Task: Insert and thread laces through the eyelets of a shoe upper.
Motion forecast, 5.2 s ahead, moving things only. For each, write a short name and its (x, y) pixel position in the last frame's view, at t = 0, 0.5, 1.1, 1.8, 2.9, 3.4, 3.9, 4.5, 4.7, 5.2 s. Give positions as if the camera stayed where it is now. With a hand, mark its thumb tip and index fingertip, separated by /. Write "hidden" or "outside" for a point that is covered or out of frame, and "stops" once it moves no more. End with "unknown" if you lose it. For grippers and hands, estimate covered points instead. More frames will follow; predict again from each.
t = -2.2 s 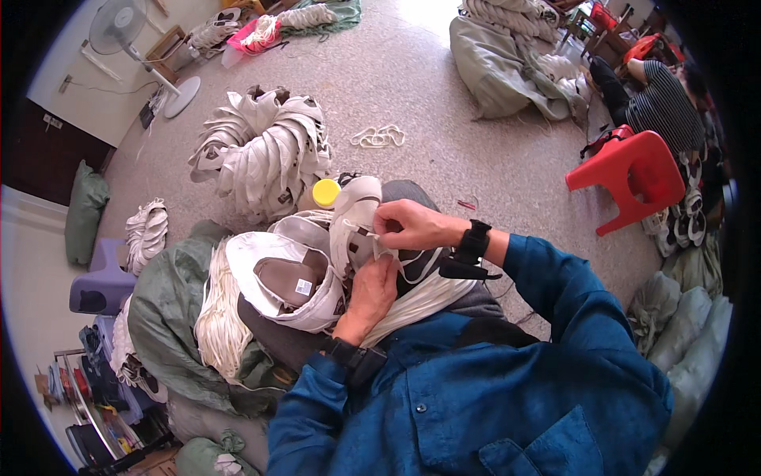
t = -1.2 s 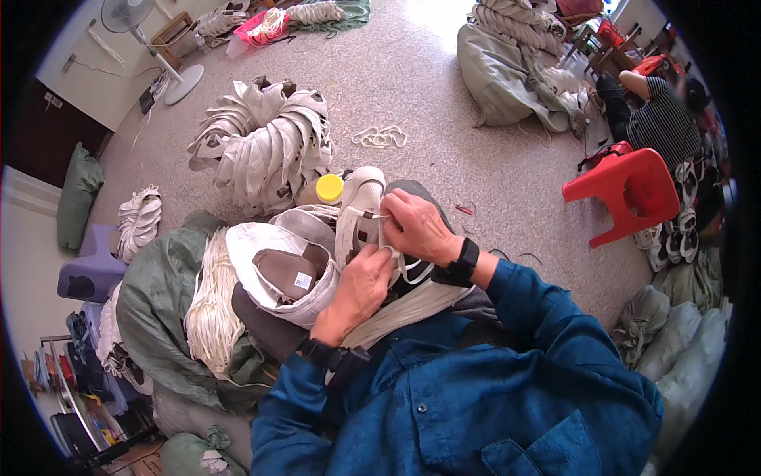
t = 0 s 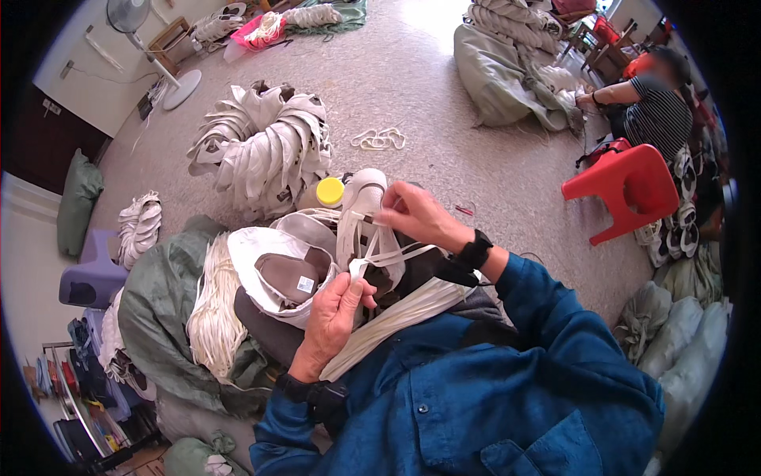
flat white shoelace: (370, 255) (353, 300) (364, 286) (382, 291) (406, 283) (400, 274) (371, 242) (374, 228) (373, 231) (381, 226)
left hand: (360, 283)/(371, 291) (343, 346)/(360, 357) (372, 331)/(384, 336) (357, 317)/(376, 343) (438, 332)/(446, 329) (439, 334)/(445, 327) (340, 251)/(329, 231) (343, 222)/(343, 223) (353, 224)/(351, 228) (337, 228)/(330, 239)
right hand: (383, 210)/(394, 206) (360, 194)/(365, 174) (384, 255)/(384, 230) (380, 227)/(380, 220) (391, 240)/(378, 250) (379, 228)/(364, 235) (400, 257)/(398, 244) (413, 238)/(411, 232) (393, 241)/(393, 227) (442, 231)/(440, 243)

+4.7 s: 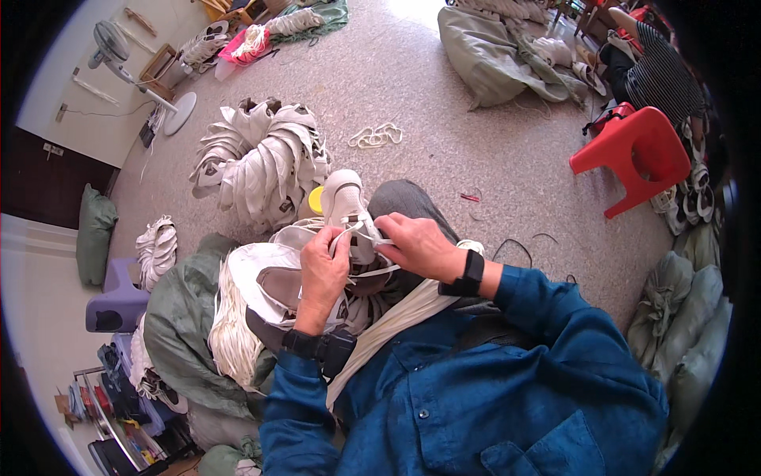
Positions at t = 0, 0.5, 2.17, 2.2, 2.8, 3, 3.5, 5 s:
flat white shoelace: (363, 237) (371, 230) (345, 243) (345, 243) (334, 249) (338, 236) (334, 261) (342, 290)
left hand: (342, 233)/(342, 236) (329, 237)/(325, 249) (381, 241)/(371, 225) (382, 241)/(371, 224) (367, 225)/(373, 218) (368, 241)/(372, 245) (305, 295)/(303, 287) (324, 356)/(323, 357)
right hand: (384, 244)/(383, 230) (432, 228)/(432, 241) (379, 225)/(385, 223) (377, 227)/(384, 224) (379, 242)/(381, 227) (382, 238)/(380, 223) (376, 218)/(376, 211) (381, 240)/(378, 227)

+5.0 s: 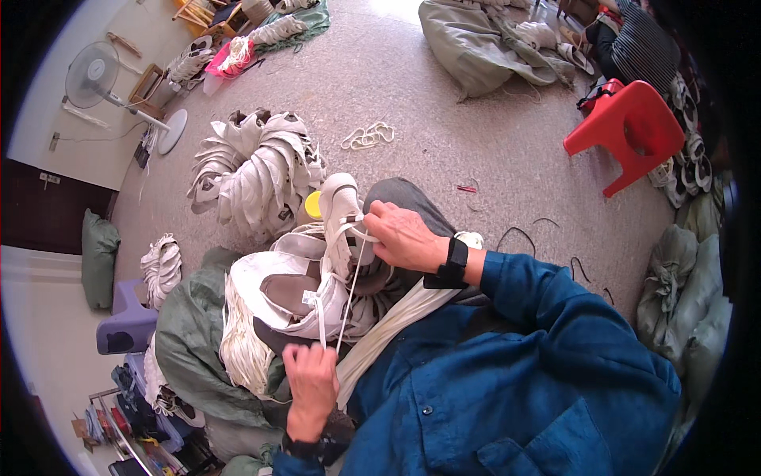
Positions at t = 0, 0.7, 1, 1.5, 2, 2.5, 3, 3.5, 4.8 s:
flat white shoelace: (346, 292) (361, 251) (362, 236) (368, 213) (380, 212) (370, 219) (362, 216) (363, 213) (366, 239)
left hand: (333, 358)/(333, 359) (355, 244)/(346, 226) (348, 233)/(345, 224) (327, 251)/(328, 236) (331, 241)/(331, 234) (338, 226)/(338, 226) (353, 239)/(341, 223) (345, 240)/(339, 225) (347, 237)/(338, 230)
right hand: (381, 239)/(376, 227) (376, 248)/(372, 223) (373, 244)/(365, 222) (410, 166)/(403, 173) (476, 147)/(468, 149) (384, 243)/(371, 236) (363, 239)/(347, 231) (349, 232)/(348, 246) (405, 257)/(408, 252)

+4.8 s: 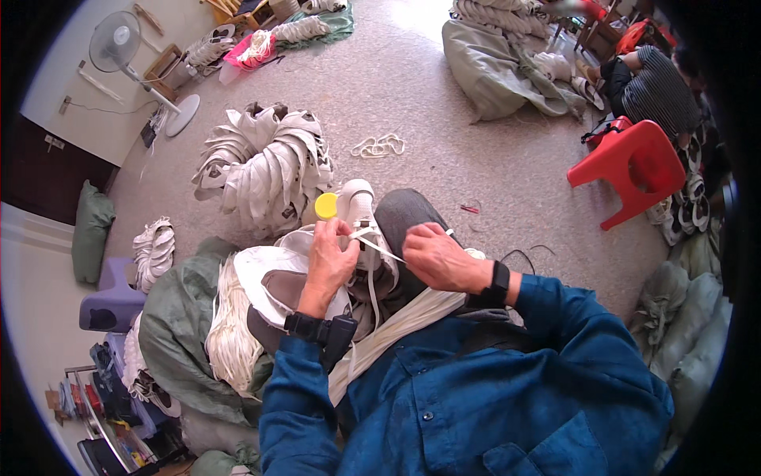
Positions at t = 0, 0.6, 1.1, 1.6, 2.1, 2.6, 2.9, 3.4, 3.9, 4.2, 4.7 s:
left hand: (353, 241)/(344, 233) (365, 264)/(351, 237) (330, 276)/(327, 267) (334, 267)/(332, 260) (335, 268)/(333, 261) (334, 267)/(332, 261) (334, 270)/(332, 262) (333, 271)/(331, 263) (333, 269)/(331, 262) (331, 272)/(329, 264) (327, 261)/(325, 255)
right hand: (409, 267)/(413, 262) (407, 277)/(416, 268) (390, 225)/(396, 219) (384, 212)/(386, 199) stops

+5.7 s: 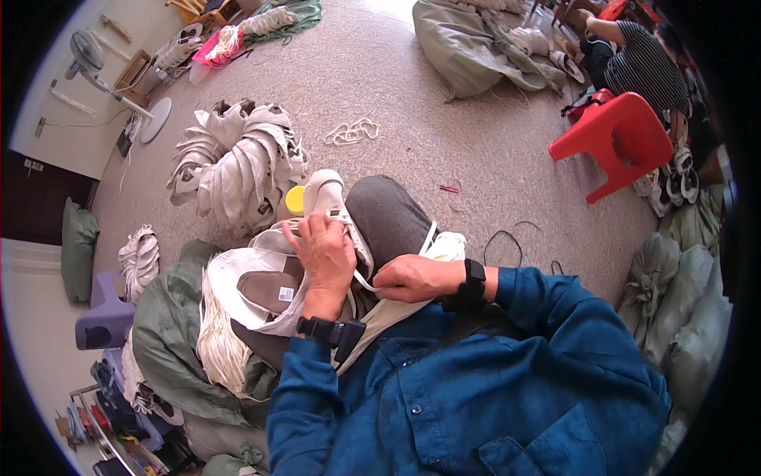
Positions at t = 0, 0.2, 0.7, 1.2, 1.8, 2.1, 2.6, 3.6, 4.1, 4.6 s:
flat white shoelace: (354, 269) (353, 271) (337, 227) (342, 225) (341, 225) (340, 239) (327, 303) (346, 241) (366, 252) (288, 266)
left hand: (346, 236)/(340, 233) (347, 255)/(341, 256) (151, 294)/(161, 277) (132, 298)/(133, 282) (331, 236)/(322, 226) (338, 258)/(335, 251) (325, 329)/(351, 345) (338, 316)/(353, 321) (344, 329)/(361, 328) (145, 443)/(150, 437)
right hand: (382, 296)/(390, 291) (382, 295)/(392, 289) (494, 171)/(490, 197) (568, 142)/(562, 144) (366, 231)/(360, 223) (367, 263)/(373, 258) (370, 306)/(339, 279) (363, 163)/(355, 168) (393, 172)/(384, 178) (400, 215)/(390, 215)

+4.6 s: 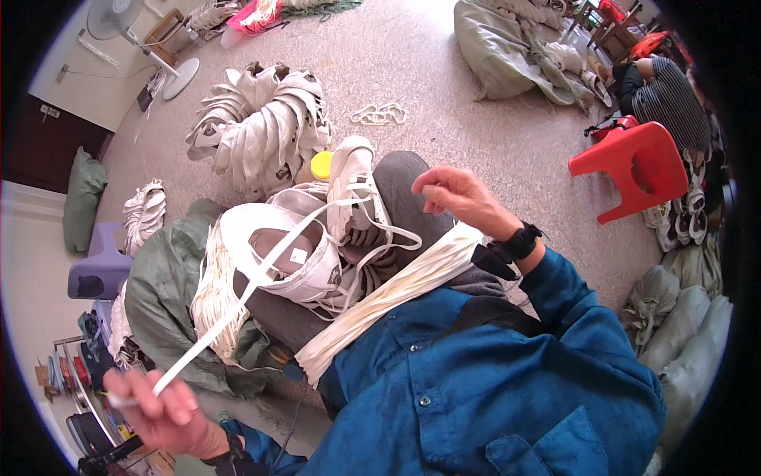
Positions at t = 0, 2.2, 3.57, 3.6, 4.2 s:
flat white shoelace: (312, 219) (381, 224) (380, 226) (381, 224) (371, 217)
left hand: (122, 395)/(129, 388) (356, 205)/(348, 193) (355, 202)/(350, 188) (355, 201)/(350, 187) (343, 205)/(341, 190)
right hand: (426, 191)/(415, 189) (356, 178)/(355, 172) (365, 179)/(369, 169) (364, 177)/(369, 168) (372, 185)/(376, 181)

